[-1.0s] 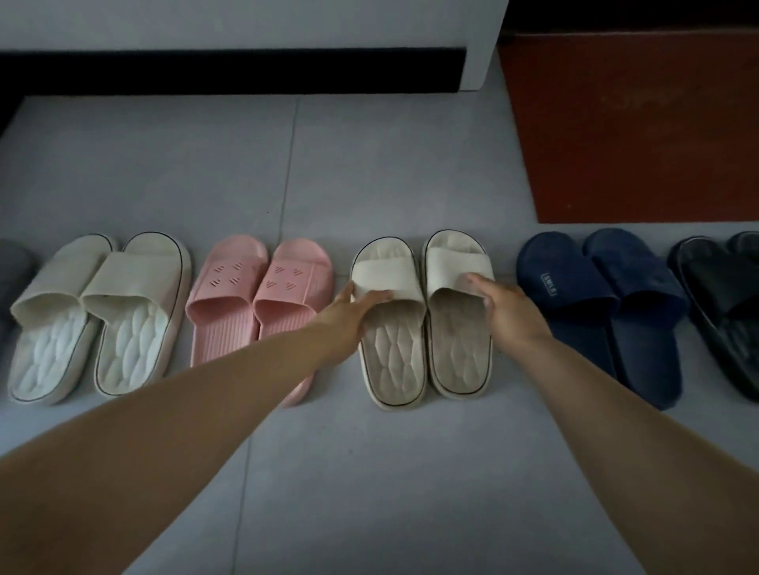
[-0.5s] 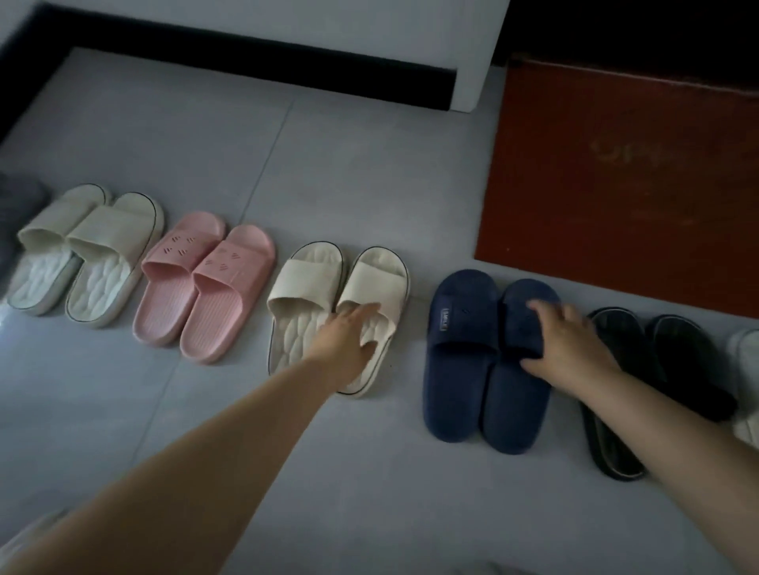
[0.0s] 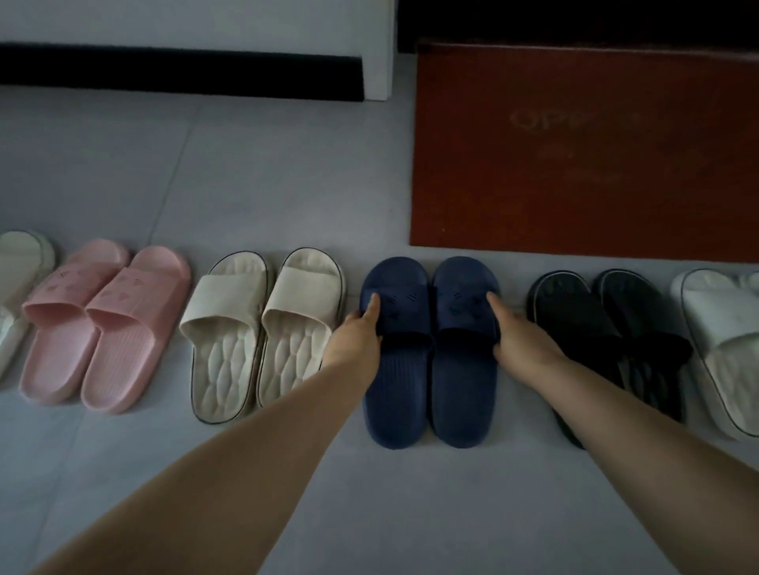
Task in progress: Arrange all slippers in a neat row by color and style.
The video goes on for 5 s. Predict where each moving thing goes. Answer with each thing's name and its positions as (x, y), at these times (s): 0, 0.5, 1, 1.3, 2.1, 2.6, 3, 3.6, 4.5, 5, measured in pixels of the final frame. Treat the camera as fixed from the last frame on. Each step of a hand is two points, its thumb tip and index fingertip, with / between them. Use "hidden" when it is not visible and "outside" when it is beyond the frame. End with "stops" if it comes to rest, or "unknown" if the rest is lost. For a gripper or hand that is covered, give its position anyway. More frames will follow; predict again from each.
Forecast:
black slipper with white trim: (574, 338) (574, 338) (574, 338) (567, 357) (586, 350) stops
white quilted slipper: (723, 346) (723, 346) (723, 346) (723, 346) (723, 346) (744, 365) outside outside outside (756, 367)
left hand: (375, 332)/(372, 286) (406, 374)/(388, 304) (580, 384)/(553, 326) (556, 352)/(535, 321) (728, 354)/(726, 312) (725, 357)/(731, 318) outside outside (728, 343)/(711, 313) (725, 341)/(707, 310)
right hand: (496, 340)/(490, 287) (666, 490)/(644, 411) (714, 400)/(710, 341) (673, 342)/(660, 294) outside outside outside outside outside outside

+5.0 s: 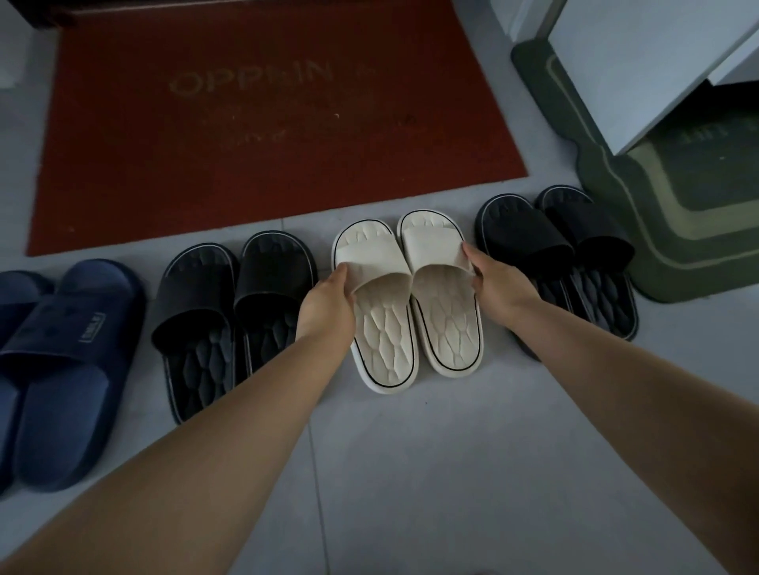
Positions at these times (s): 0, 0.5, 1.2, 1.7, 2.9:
navy blue slipper: (12, 344) (12, 344) (12, 344) (12, 344) outside
navy blue slipper: (74, 371) (74, 371) (74, 371) (74, 371) (56, 373)
black slipper with white trim: (198, 332) (197, 342) (202, 335) (188, 341) (166, 338)
black slipper with white trim: (275, 308) (275, 308) (277, 317) (265, 325) (231, 327)
left hand: (344, 286)/(338, 256) (224, 298)/(208, 256) (164, 332)/(158, 312) (141, 343)/(145, 315) (3, 400)/(9, 368)
right hand: (476, 273)/(465, 238) (347, 300)/(329, 282) (301, 333)/(297, 295) (284, 320)/(276, 297) (112, 395)/(90, 359)

